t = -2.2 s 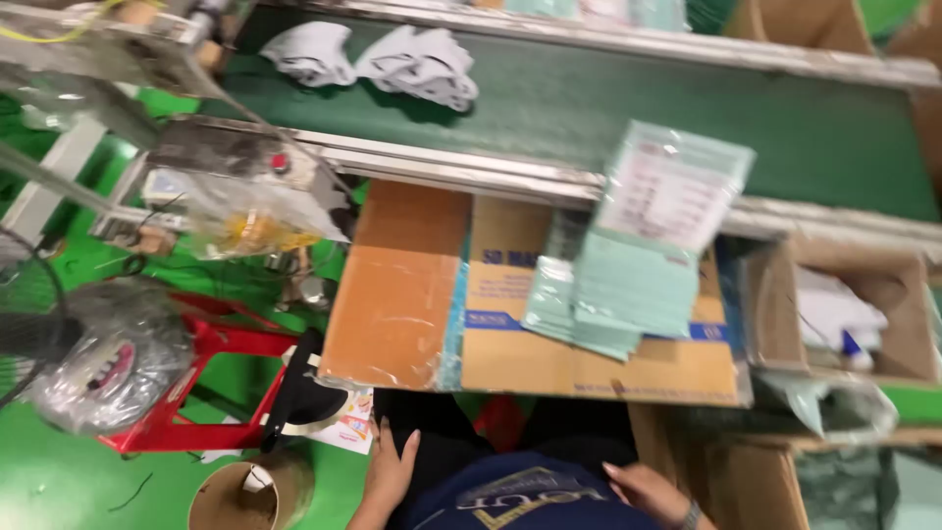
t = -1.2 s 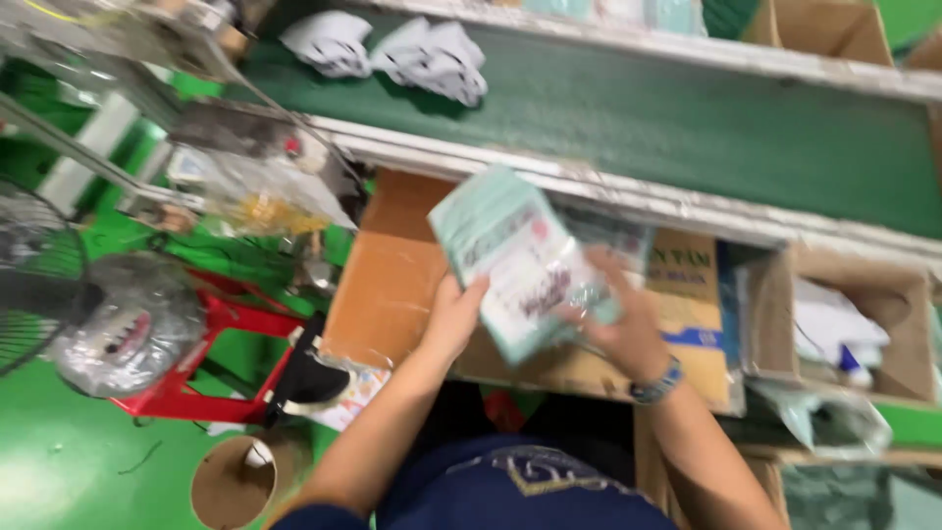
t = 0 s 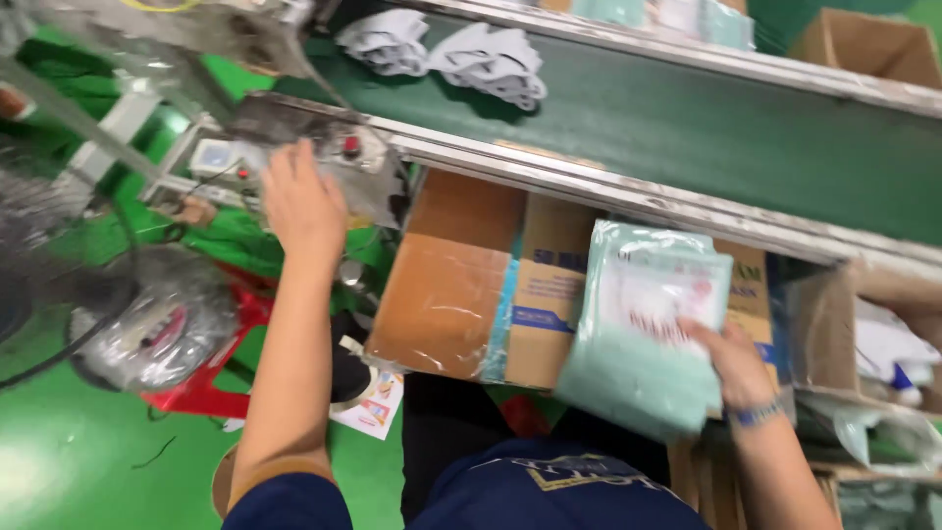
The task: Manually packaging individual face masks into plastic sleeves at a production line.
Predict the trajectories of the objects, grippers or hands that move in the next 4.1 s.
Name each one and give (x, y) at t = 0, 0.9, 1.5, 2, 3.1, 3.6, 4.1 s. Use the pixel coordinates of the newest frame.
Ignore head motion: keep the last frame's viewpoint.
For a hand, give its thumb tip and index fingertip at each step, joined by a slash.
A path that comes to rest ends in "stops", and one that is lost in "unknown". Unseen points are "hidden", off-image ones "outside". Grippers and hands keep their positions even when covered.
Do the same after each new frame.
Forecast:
stack of mint-green plastic sleeves: (651, 327) (652, 275) stops
bundle of grey face masks: (489, 63) (489, 63) (489, 63) (507, 47) (510, 287) (512, 283) (514, 280)
left hand: (327, 176)/(307, 142) (542, 316)/(523, 275) (485, 140)/(509, 78) (502, 59)/(522, 28) (492, 315)/(489, 277) (500, 278)/(481, 240) (498, 306)/(480, 266)
right hand: (684, 323)/(677, 314) (691, 329)/(707, 308) unknown

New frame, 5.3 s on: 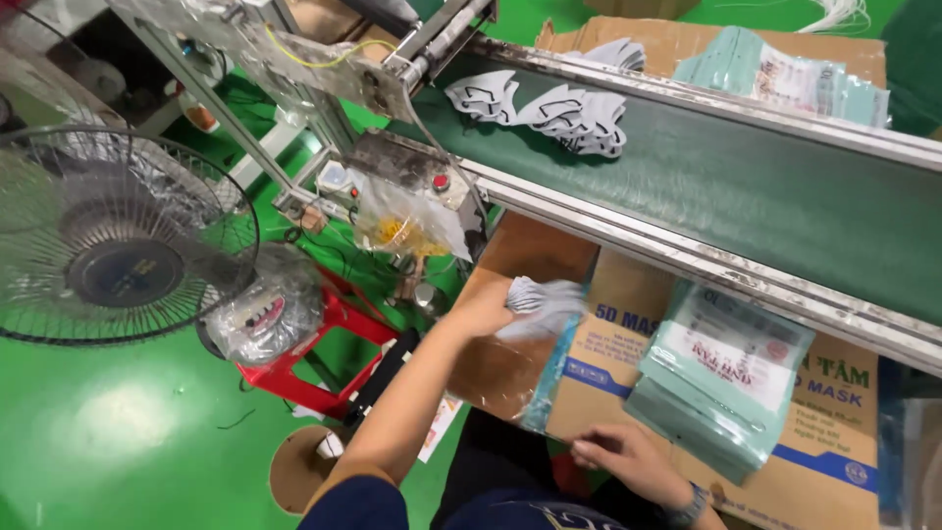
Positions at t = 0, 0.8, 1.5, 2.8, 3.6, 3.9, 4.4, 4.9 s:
bundle of grey face masks: (542, 308) (602, 422) (684, 480) (682, 384) (635, 510) (672, 523) (662, 502) outside
mint-green plastic sleeve: hidden (735, 367) (719, 370) (672, 378) (641, 492) (677, 509) (664, 492) outside
left hand: (545, 321)/(548, 309) (581, 414)/(594, 369) (654, 464)/(667, 449) (634, 398)/(647, 399) (627, 470)/(636, 456) (623, 467)/(633, 451) (621, 466)/(624, 444) (804, 268)/(812, 231)
right hand: (588, 453)/(577, 453) (757, 401)/(759, 389) (733, 386)/(737, 382) (631, 436)/(635, 387) (671, 465)/(669, 446) (725, 485)/(720, 472) (689, 488)/(682, 470) (922, 526)/(890, 504)

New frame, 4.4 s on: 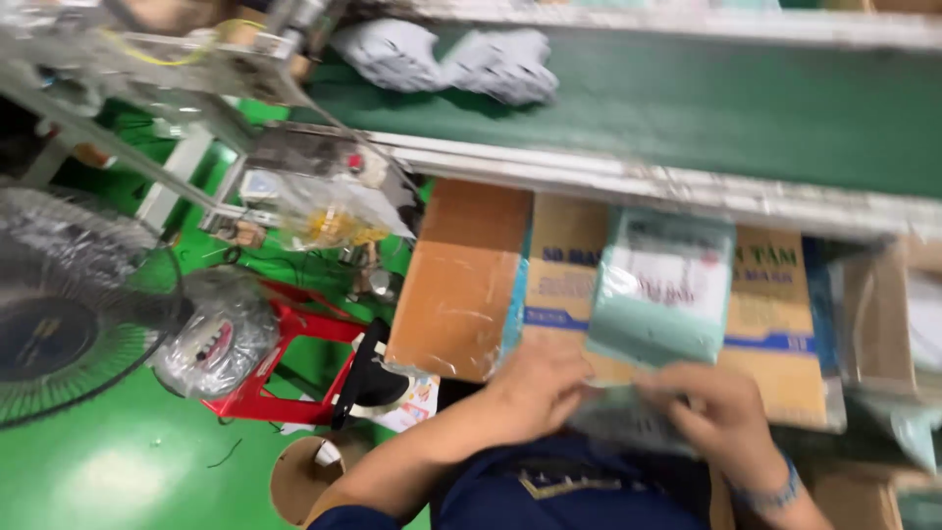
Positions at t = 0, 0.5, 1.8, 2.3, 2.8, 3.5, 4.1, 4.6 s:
bundle of grey face masks: (630, 420) (883, 108) hidden hidden hidden hidden hidden hidden
mint-green plastic sleeve: (633, 409) (845, 113) (776, 119) stops
bundle of grey face masks: (500, 66) (500, 66) (503, 280) (498, 333) (511, 345) (532, 348) (542, 406) (540, 447)
left hand: (588, 397)/(586, 375) (717, 165)/(719, 127) (476, 318)/(446, 223) (483, 345)/(473, 289) (499, 346)/(493, 303) (484, 328)/(490, 330) (454, 325)/(465, 322) (420, 321)/(436, 319)
right hand: (658, 399)/(648, 385) (865, 375)/(837, 363) (520, 313)/(524, 289) (510, 347)/(499, 295) (512, 343)/(499, 308) (544, 381)/(542, 352) (562, 415)/(555, 378) (551, 443)/(539, 420)

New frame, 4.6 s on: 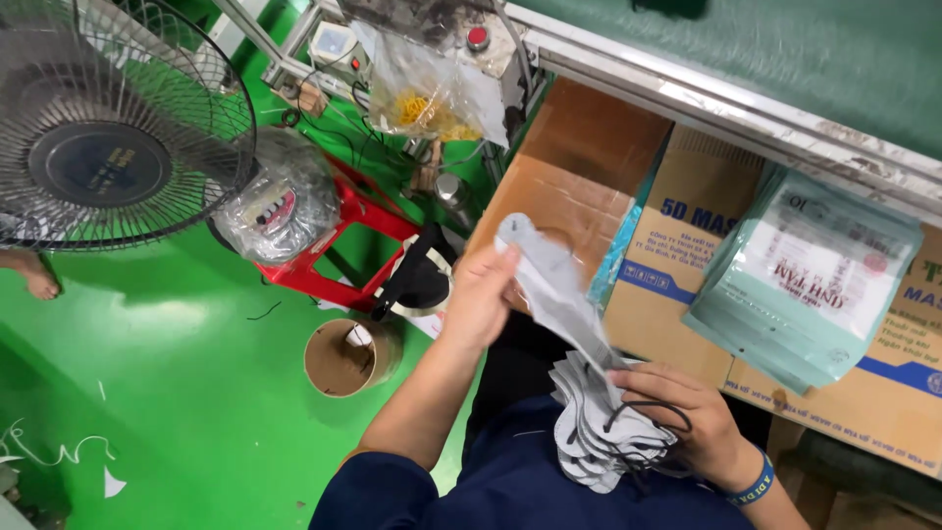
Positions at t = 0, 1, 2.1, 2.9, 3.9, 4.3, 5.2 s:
bundle of grey face masks: (603, 412) (621, 337) (600, 285) (690, 350) (746, 402) (749, 403) (748, 293)
mint-green plastic sleeve: hidden hidden hidden (835, 282) (835, 269) (831, 272) (924, 326)
left hand: (511, 253)/(529, 255) (568, 297)/(589, 269) (585, 278)/(592, 241) (632, 328)/(673, 285) (698, 374)/(726, 366) (702, 374)/(729, 363) (720, 300)/(730, 281)
right hand: (633, 422)/(627, 396) (630, 373)/(637, 341) (604, 302)/(609, 254) (793, 337)/(799, 318) (779, 325)/(788, 319) (777, 327)/(781, 323) (782, 307)/(810, 268)

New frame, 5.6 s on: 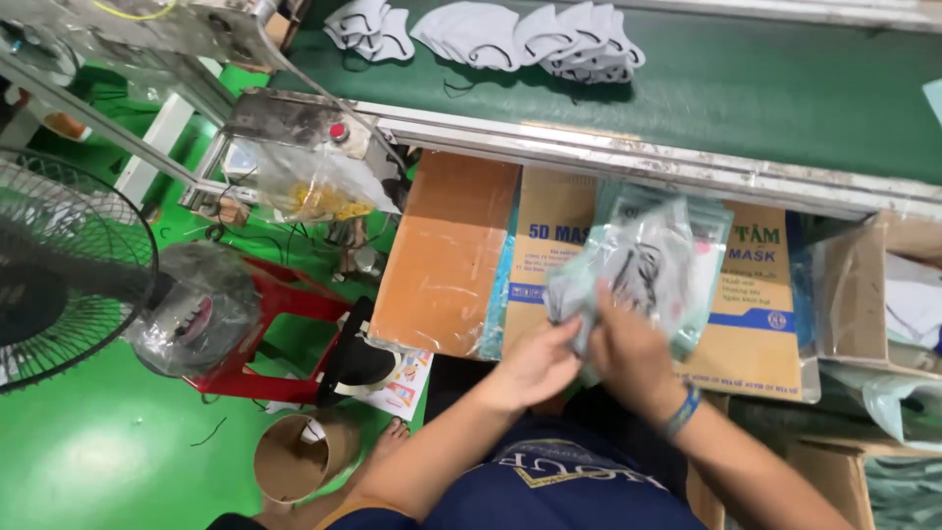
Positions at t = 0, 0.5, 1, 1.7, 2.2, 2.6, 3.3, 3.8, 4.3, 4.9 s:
bundle of grey face masks: (633, 277) (629, 404) (623, 409) outside outside outside hidden hidden hidden hidden
mint-green plastic sleeve: (633, 277) (627, 390) (622, 395) outside outside outside outside outside outside hidden
bundle of grey face masks: (581, 41) (581, 41) (581, 41) (590, 33) (626, 97) (526, 220) (471, 322) (508, 272) (434, 250) (453, 286)
left hand: (574, 317)/(589, 302) (603, 381)/(604, 361) (589, 384)/(576, 373) (587, 86)/(602, 18) (616, 70)/(611, 68) (499, 243)/(475, 164) (466, 311)/(460, 274) (474, 324)/(470, 261) (416, 238)/(415, 230) (426, 296)/(433, 275)
right hand: (596, 333)/(596, 285) (636, 379)/(632, 365) (670, 380)/(663, 369) outside (645, 205)/(692, 140) (548, 264)/(561, 225) (482, 325)/(479, 280) (498, 311)/(495, 282) (467, 383)/(462, 391) (455, 322)/(446, 316)

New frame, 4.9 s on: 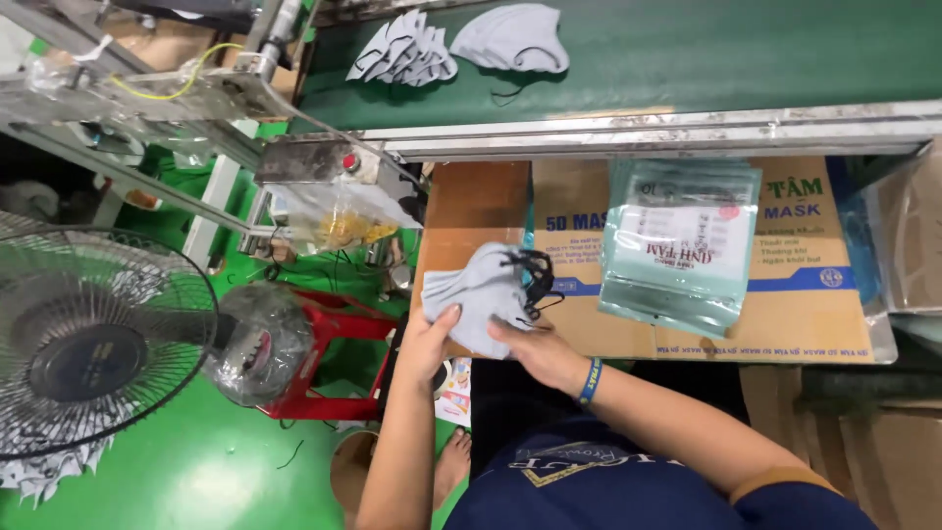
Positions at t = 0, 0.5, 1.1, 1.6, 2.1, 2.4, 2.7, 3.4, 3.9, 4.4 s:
bundle of grey face masks: (486, 299) (504, 325) (528, 317) (569, 369) (579, 436) (597, 438) (531, 322) (512, 304) (508, 332) (669, 384)
single grey face mask: hidden hidden (507, 298) (504, 327) (507, 337) (505, 337) hidden hidden hidden hidden
left hand: (460, 313)/(466, 291) (505, 333)/(496, 278) (492, 309)/(499, 309) (488, 316)/(492, 304) (460, 310)/(492, 298) (464, 309)/(495, 297) (486, 311)/(534, 292) (516, 326)/(507, 276) (502, 335)/(506, 311) (637, 375)/(665, 353)
right hand: (492, 334)/(484, 329) (524, 333)/(508, 299) (569, 357)/(557, 327) (618, 350)/(598, 353) (621, 434)/(590, 410) (638, 431)/(600, 410) (573, 356)/(565, 318) (543, 335)/(533, 290) (637, 315)/(631, 303) (684, 285)/(680, 265)

